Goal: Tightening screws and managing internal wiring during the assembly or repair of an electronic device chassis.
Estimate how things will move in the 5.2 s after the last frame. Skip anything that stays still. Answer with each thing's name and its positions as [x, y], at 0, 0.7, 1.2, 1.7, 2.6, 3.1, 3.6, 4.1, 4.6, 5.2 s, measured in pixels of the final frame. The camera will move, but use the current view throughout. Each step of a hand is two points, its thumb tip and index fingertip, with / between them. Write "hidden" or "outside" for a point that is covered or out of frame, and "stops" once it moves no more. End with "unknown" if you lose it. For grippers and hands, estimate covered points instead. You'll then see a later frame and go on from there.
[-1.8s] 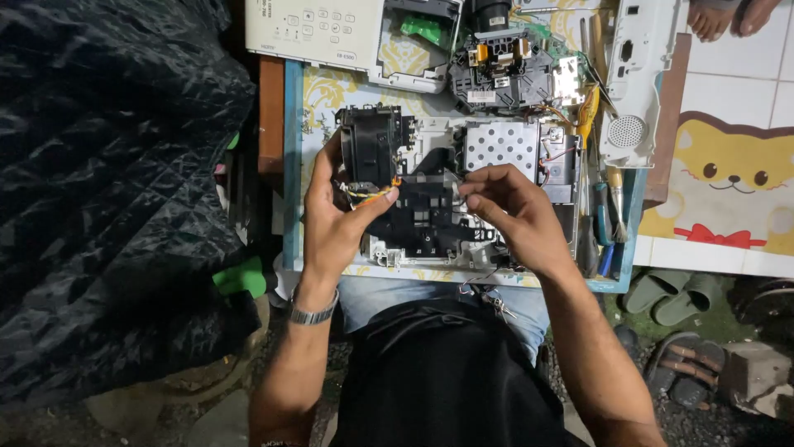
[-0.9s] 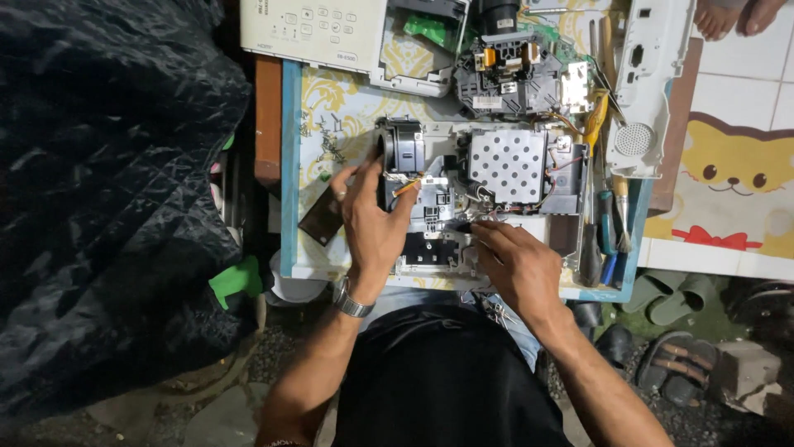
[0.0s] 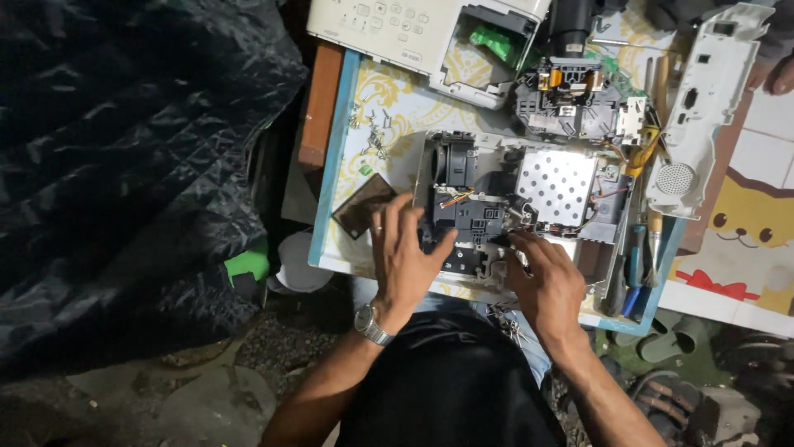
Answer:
left hand: [453, 233]/[423, 214] [446, 232]/[412, 195] [440, 221]/[413, 186] [458, 187]/[431, 170] [469, 152]/[454, 116] [403, 177]/[411, 156] [405, 232]/[409, 211] [413, 250]/[404, 218] [406, 246]/[402, 220] [405, 245]/[402, 229]
right hand: [507, 252]/[507, 239] [497, 253]/[499, 239] [499, 259]/[503, 234] [495, 252]/[494, 230] [500, 253]/[496, 232] [477, 221]/[484, 132] [463, 200]/[450, 129] [458, 203]/[451, 130] [453, 209]/[443, 137] [459, 204]/[451, 130]

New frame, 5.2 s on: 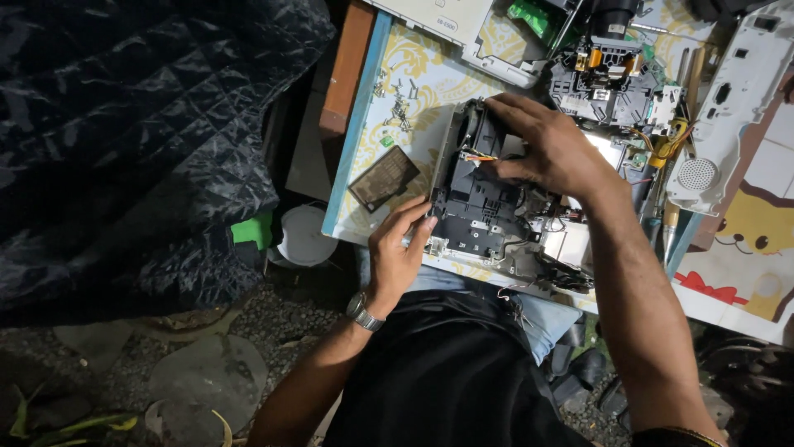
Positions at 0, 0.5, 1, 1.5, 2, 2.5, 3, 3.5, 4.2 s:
left hand: [431, 220]/[428, 203] [433, 210]/[423, 196] [456, 168]/[437, 151] [483, 111]/[452, 109] [505, 116]/[466, 97] [517, 137]/[473, 97] [511, 134]/[474, 100] [510, 131]/[471, 99] [514, 150]/[509, 91]
right hand: [491, 181]/[488, 105] [482, 181]/[480, 110] [498, 180]/[499, 112] [503, 180]/[505, 116] [542, 233]/[533, 222] [498, 238]/[520, 208] [493, 233]/[522, 198] [475, 226]/[519, 178] [490, 262]/[489, 234]

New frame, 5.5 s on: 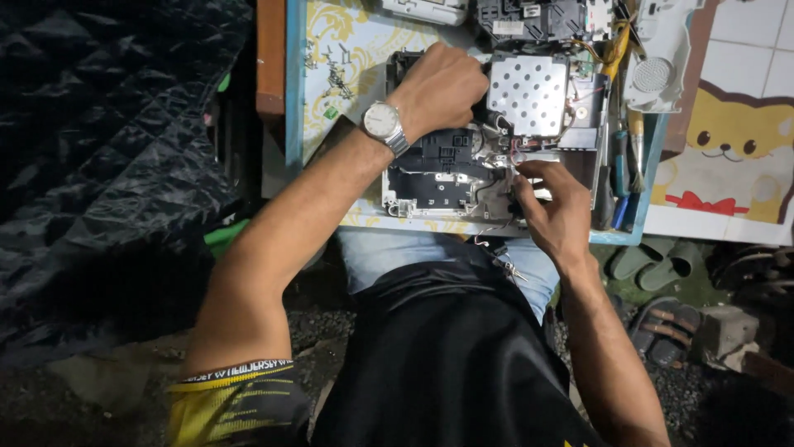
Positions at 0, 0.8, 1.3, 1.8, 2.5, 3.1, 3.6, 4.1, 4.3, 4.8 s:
left hand: [460, 86]/[450, 107] [459, 73]/[458, 92] [445, 69]/[448, 93] [468, 168]/[470, 161] [440, 193]/[467, 161] [439, 192]/[470, 166] [443, 187]/[473, 163] [446, 179]/[473, 161] [448, 178]/[473, 162] [451, 164]/[474, 157]
right hand: [517, 177]/[516, 170] [515, 174]/[515, 170] [517, 182]/[516, 171] [513, 197]/[509, 175] [500, 197]/[495, 169] [503, 198]/[493, 174] [506, 192]/[491, 171] [507, 197]/[489, 173] [505, 191]/[488, 167] [509, 188]/[490, 170]

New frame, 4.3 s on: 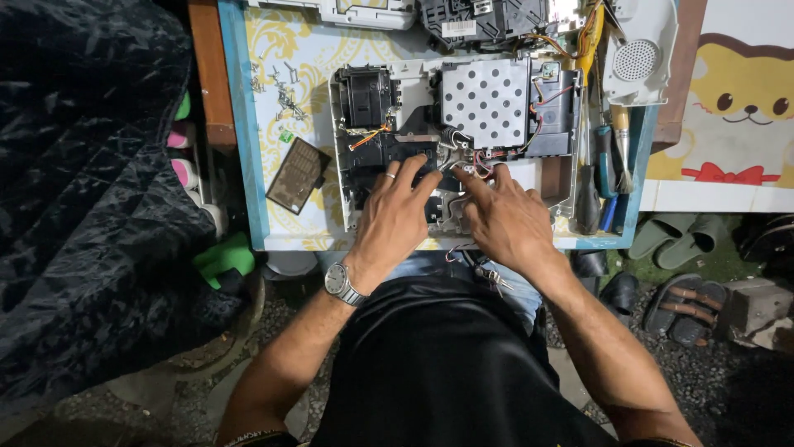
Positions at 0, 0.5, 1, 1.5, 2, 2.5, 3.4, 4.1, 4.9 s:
left hand: [411, 196]/[437, 178] [415, 180]/[438, 171] [424, 184]/[445, 172] [423, 188]/[441, 182] [411, 189]/[429, 189] [422, 190]/[444, 175] [437, 195]/[441, 173] [425, 208]/[435, 183] [423, 217]/[426, 180]

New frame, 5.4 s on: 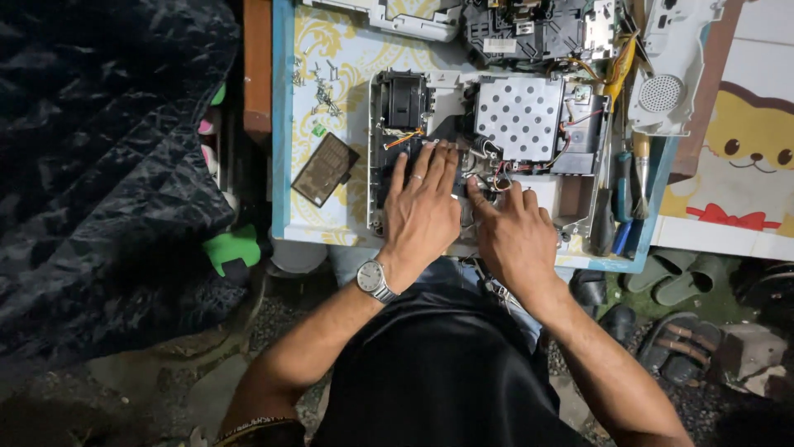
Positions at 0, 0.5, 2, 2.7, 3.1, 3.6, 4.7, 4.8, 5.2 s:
left hand: [450, 197]/[455, 149] [439, 196]/[462, 153] [445, 200]/[450, 147] [447, 202]/[456, 147] [449, 192]/[463, 154] [439, 186]/[454, 153] [442, 181]/[461, 153] stops
right hand: [486, 220]/[471, 188] [491, 212]/[472, 163] stops

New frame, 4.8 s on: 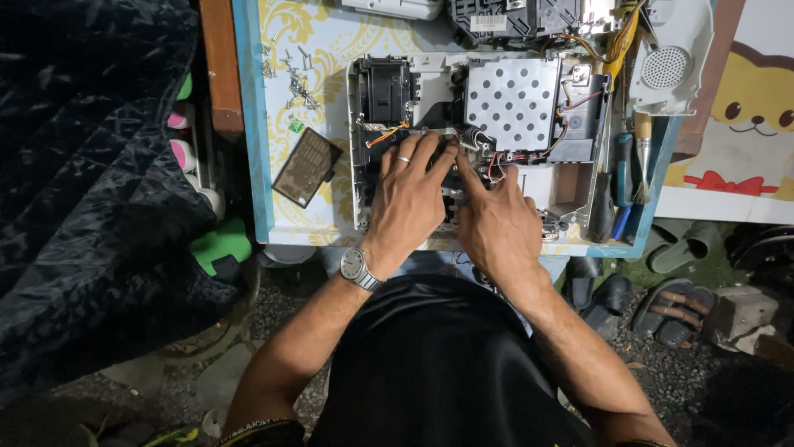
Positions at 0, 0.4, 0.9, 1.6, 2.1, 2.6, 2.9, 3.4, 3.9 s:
left hand: [432, 176]/[452, 148] [431, 172]/[456, 149] [442, 147]/[452, 150] [444, 143]/[450, 151] [449, 148]/[452, 145] [451, 149]/[449, 142] [450, 147]/[449, 141] [448, 149]/[445, 137] [438, 186]/[451, 189]

